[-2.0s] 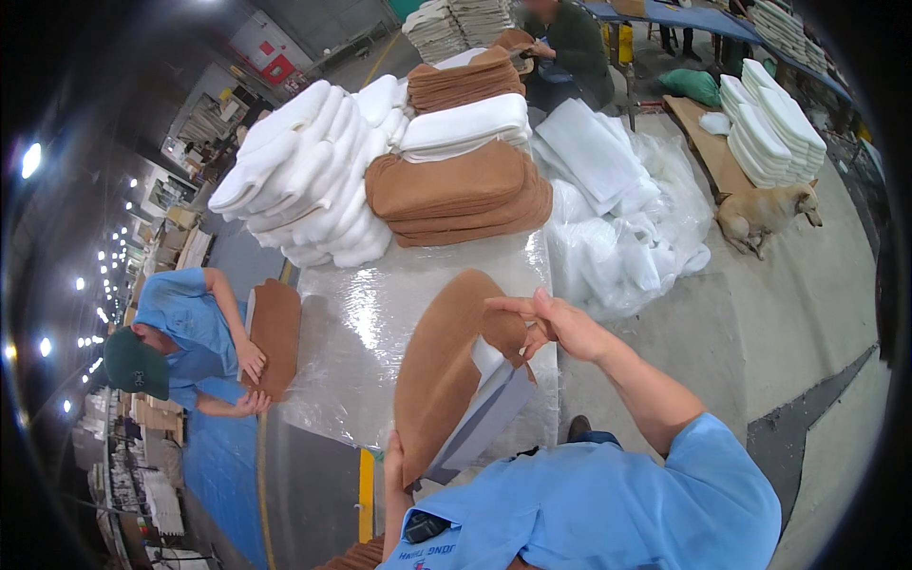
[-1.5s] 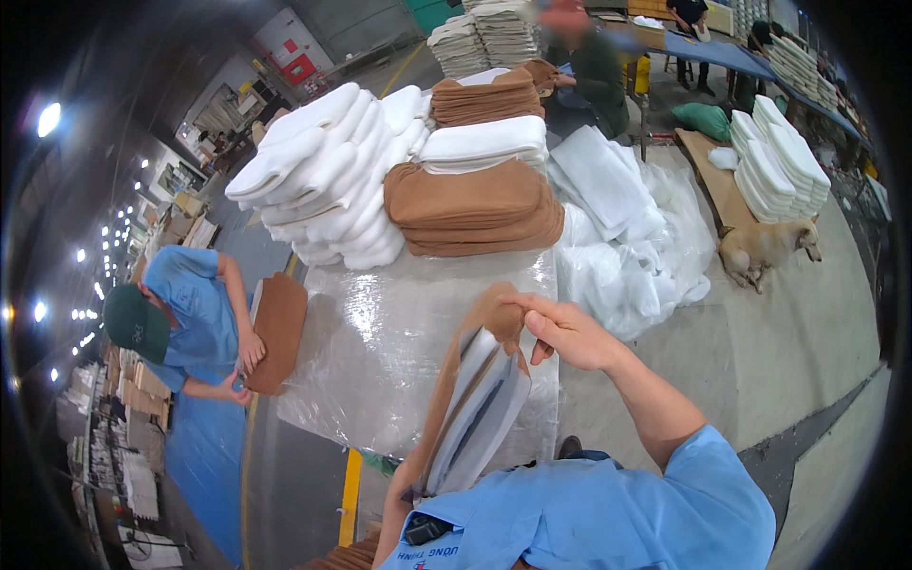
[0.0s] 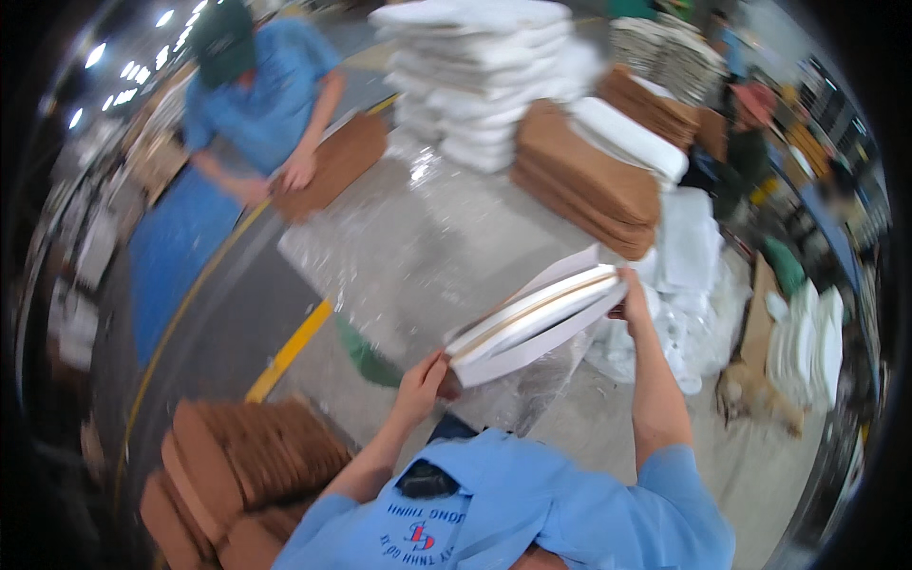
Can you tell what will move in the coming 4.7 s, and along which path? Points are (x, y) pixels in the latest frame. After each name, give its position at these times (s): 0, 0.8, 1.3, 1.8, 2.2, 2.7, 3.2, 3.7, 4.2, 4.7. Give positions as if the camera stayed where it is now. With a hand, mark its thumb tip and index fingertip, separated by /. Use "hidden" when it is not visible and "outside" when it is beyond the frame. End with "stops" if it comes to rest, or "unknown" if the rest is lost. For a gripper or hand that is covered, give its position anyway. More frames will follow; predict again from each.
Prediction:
brown fabric-covered padded chair panel: (533, 319) (549, 341) (552, 325) (549, 319) (546, 311) (542, 311) (518, 309) (509, 298) (542, 293) (532, 298)
left hand: (442, 360)/(450, 351) (535, 352)/(548, 301) (606, 261)/(617, 255) (603, 244)/(601, 245) (587, 246)/(588, 248) (580, 242)/(581, 245) (425, 315)/(431, 318) (412, 286)/(418, 277) (532, 186)/(547, 198) (532, 204)/(545, 212)
right hand: (626, 262)/(610, 274) (615, 290)/(610, 295) (606, 273)/(598, 281) (597, 256)/(592, 268) (577, 264)/(580, 273) (592, 232)/(583, 238) (572, 222)/(573, 234) (614, 301)/(605, 313) (533, 398)/(520, 400) (569, 236)/(566, 222)

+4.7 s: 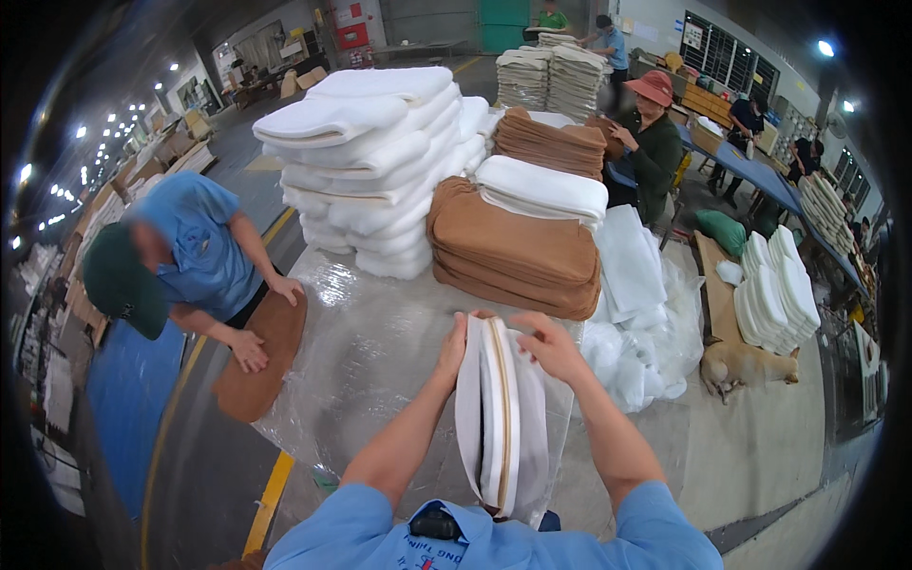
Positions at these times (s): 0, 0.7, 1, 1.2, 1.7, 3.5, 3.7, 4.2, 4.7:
brown fabric-covered padded chair panel: (499, 410) (505, 414) (496, 414) (500, 419) (489, 414) (508, 353) (520, 357) (535, 385) (456, 346)
left hand: (469, 312)/(484, 312) (475, 274)/(478, 287) (535, 264)/(549, 293) (561, 287)/(560, 321) (458, 289)/(468, 285) (494, 343)/(488, 287) (509, 365)/(497, 290) (536, 438)/(518, 344) (367, 264)/(403, 267)
right hand: (517, 338)/(510, 322) (494, 319)/(488, 321) (485, 326)/(480, 327) (496, 333)/(492, 331) (486, 339)/(484, 338) (549, 323)/(524, 273) (560, 332)/(545, 282) (553, 294)/(532, 304) (490, 410)/(515, 365)

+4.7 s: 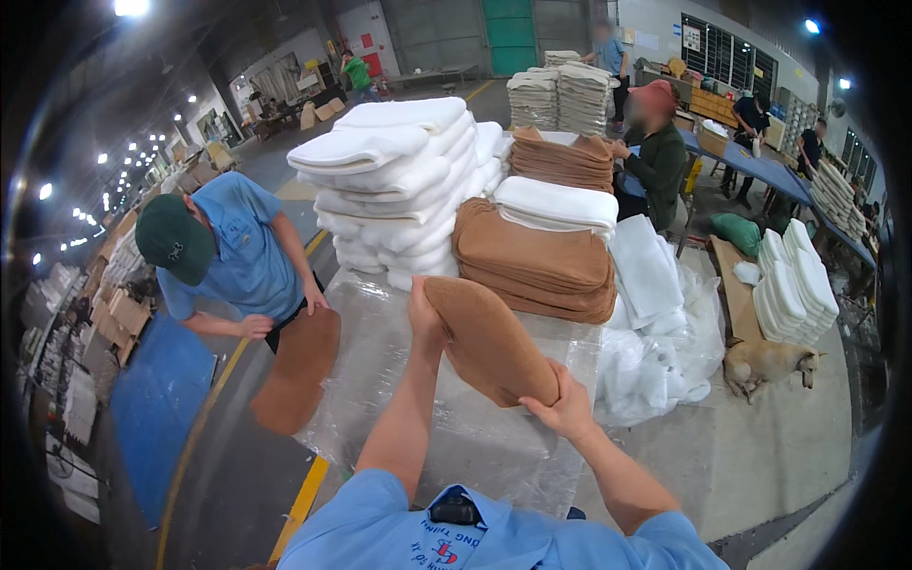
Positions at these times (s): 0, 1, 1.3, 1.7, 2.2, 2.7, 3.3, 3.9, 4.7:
brown fabric-covered padded chair panel: (490, 343) (501, 443) (519, 478) (515, 485) (512, 510) (506, 515) (523, 496) (514, 479) (531, 451)
left hand: (412, 275)/(443, 277) (398, 387)/(424, 386) (403, 427)/(430, 449) (418, 438)/(433, 458) (497, 470)/(486, 456) (511, 456)/(503, 454) (433, 475)/(442, 480) (409, 434)/(435, 442) (441, 437)/(450, 440)
right hand: (521, 400)/(543, 360) (580, 471)/(589, 441) (614, 467)/(600, 460) (612, 454)/(592, 464) (557, 475)/(559, 469) (543, 453)/(545, 454) (589, 486)/(578, 496) (626, 451)/(589, 460) (664, 420)/(625, 403)

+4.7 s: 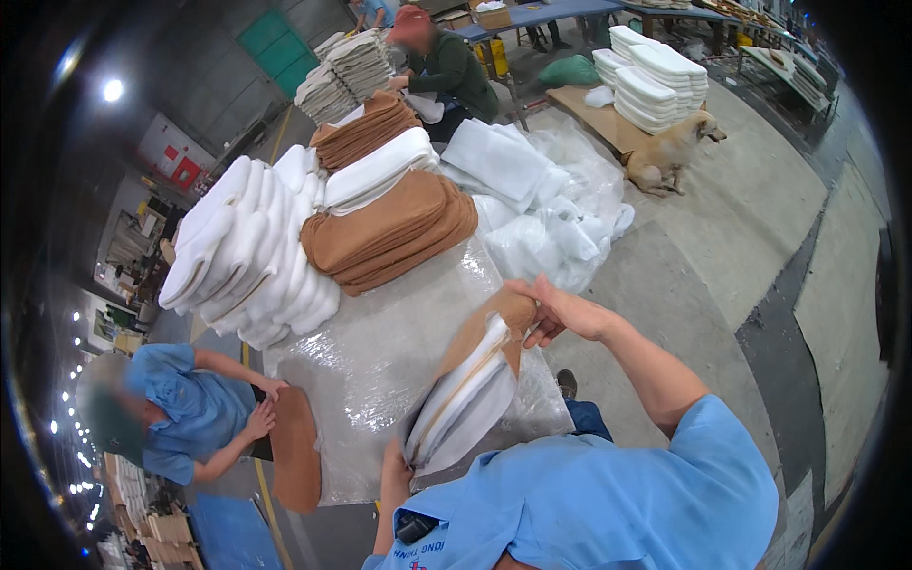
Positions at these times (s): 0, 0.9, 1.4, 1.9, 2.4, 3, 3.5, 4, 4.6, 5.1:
brown fabric-covered padded chair panel: (467, 382) (450, 361) (452, 378) (449, 379) (454, 382) (453, 386) (458, 391) (475, 407) (570, 493) outside
left hand: (403, 425)/(415, 421) (400, 434)/(406, 429) (460, 447)/(471, 441) (482, 444)/(475, 434) (497, 439)/(501, 447) (513, 421)/(530, 430) (512, 410)/(511, 414) (525, 408)/(514, 429) (598, 507)/(579, 514) outside
right hand: (540, 272)/(507, 285) (501, 267)/(508, 284) (437, 349)/(431, 321) (500, 437)/(471, 422) (410, 359)/(397, 331) (529, 420)/(499, 423) (475, 355)/(465, 347) (501, 382)/(481, 372) (636, 466)/(612, 481) (579, 555)/(545, 561)

